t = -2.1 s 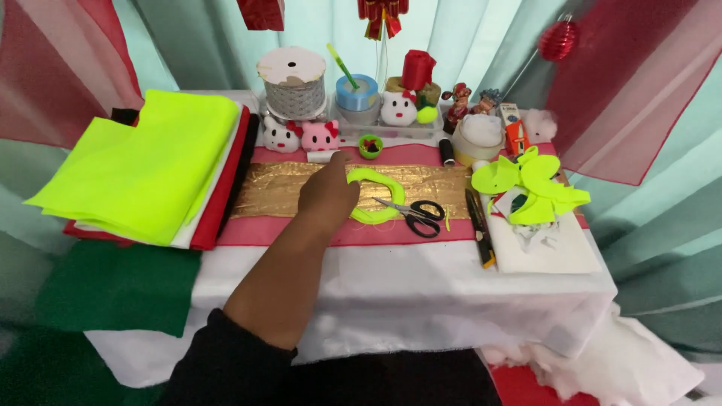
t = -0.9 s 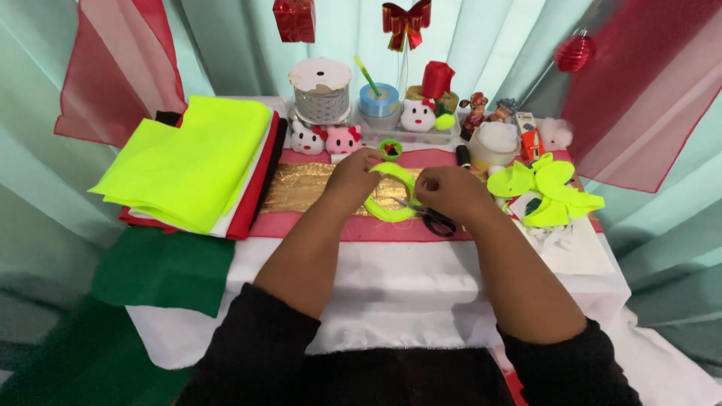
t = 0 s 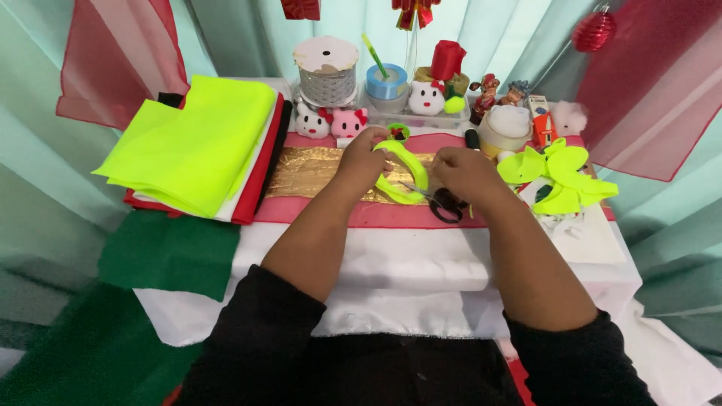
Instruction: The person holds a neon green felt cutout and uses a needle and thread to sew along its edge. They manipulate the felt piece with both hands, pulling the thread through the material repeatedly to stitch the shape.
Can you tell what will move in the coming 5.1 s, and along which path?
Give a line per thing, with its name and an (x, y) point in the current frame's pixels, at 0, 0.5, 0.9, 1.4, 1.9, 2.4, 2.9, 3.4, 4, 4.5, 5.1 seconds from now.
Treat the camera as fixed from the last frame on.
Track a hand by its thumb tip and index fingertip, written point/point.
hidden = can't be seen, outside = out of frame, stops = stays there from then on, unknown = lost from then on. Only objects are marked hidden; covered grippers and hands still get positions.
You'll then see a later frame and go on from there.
neon green felt ring cutout: (400, 173) (397, 165) (398, 162) (409, 153) (409, 153) (413, 153) (405, 148) (401, 157) (399, 150) (411, 140) (421, 133)
black-handled scissors: (438, 201) (450, 208) (455, 190) stops
left hand: (382, 148)/(386, 132) (381, 142)/(384, 125) (386, 140)/(387, 121) (395, 132)/(397, 110) (404, 138)/(396, 112) (399, 137)/(394, 115) (385, 134)/(389, 104) (393, 135)/(385, 105) (386, 128)/(382, 108) (388, 137)/(402, 122) (411, 127)/(414, 104)
right hand: (440, 160)/(429, 162) (431, 197)/(439, 193) (454, 159)/(461, 156) (517, 64)/(499, 65) (427, 125)/(421, 129) (442, 123)/(435, 127) (434, 131)/(429, 135) (427, 135)/(421, 138) (429, 143)/(416, 145) (439, 128)/(428, 130) (440, 119)/(436, 115)

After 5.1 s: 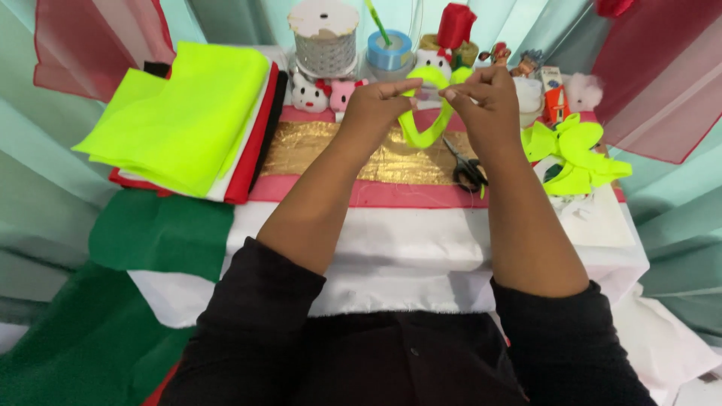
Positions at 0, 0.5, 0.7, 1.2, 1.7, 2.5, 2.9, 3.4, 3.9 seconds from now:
neon green felt ring cutout: (426, 108) (414, 115) (411, 115) (413, 117) (415, 124) (417, 131) (415, 120) (417, 116) (418, 114)
sewing needle with white thread: (442, 94) (438, 103) (435, 104) (449, 99) (433, 103) (425, 114) (432, 102) (440, 103) (422, 111)
left hand: (416, 101)/(420, 75) (407, 106)/(414, 84) (405, 107)/(412, 78) (402, 105)/(413, 84) (419, 104)/(420, 90) (421, 110)/(427, 113) (412, 106)/(418, 93) (408, 104)/(419, 83) (406, 106)/(416, 82)
right hand: (447, 92)/(442, 88) (442, 101)/(443, 80) (438, 102)/(445, 78) (454, 92)/(453, 94) (446, 101)/(449, 97) (421, 114)/(424, 116) (440, 99)/(432, 99) (454, 104)/(445, 99) (428, 118)/(417, 102)

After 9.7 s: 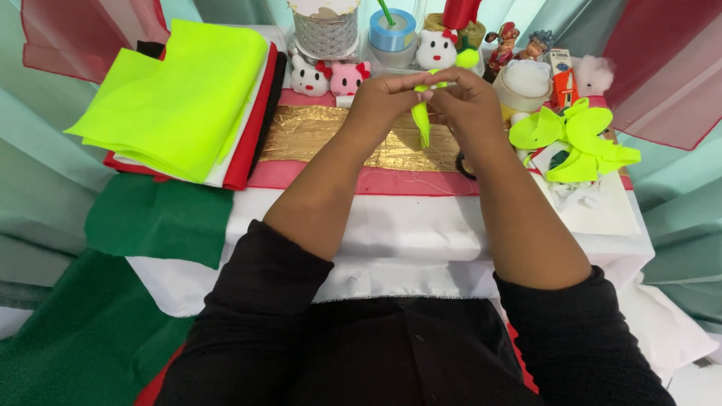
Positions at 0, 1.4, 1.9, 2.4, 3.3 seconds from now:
sewing needle with white thread: (424, 94) hidden hidden hidden (639, 330)
left hand: (426, 95)/(430, 72) (396, 99)/(412, 77) stops

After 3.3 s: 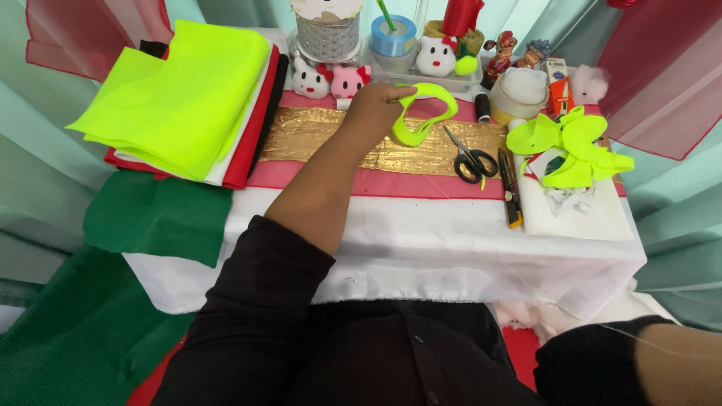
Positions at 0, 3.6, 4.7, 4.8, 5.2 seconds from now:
neon green felt ring cutout: (424, 114) (424, 141) stops
sewing needle with white thread: (637, 339) hidden (431, 98) stops
left hand: (397, 109)/(416, 89) (383, 60)/(392, 65) (430, 88)/(445, 95) stops
right hand: outside (647, 142)/(617, 150) (428, 104)/(424, 120) (428, 105)/(429, 121) (432, 106)/(427, 108)

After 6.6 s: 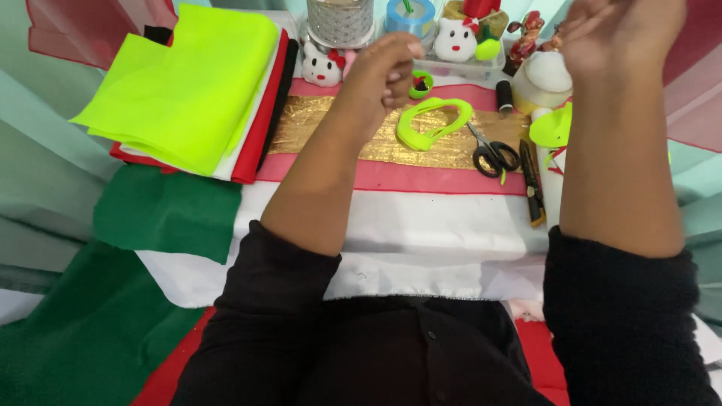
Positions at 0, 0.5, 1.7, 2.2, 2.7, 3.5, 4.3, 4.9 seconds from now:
sewing needle with white thread: (485, 47) (494, 33) (513, 45) (516, 49) (489, 63) (446, 86) stops
left hand: (424, 53)/(425, 64) (364, 33)/(364, 42) (324, 30)/(329, 33) (328, 29)/(332, 32) (334, 84)/(326, 83) (443, 76)/(446, 87) (437, 94)/(428, 111) (432, 90)/(433, 106)
right hand: outside (662, 42)/(655, 39) unknown

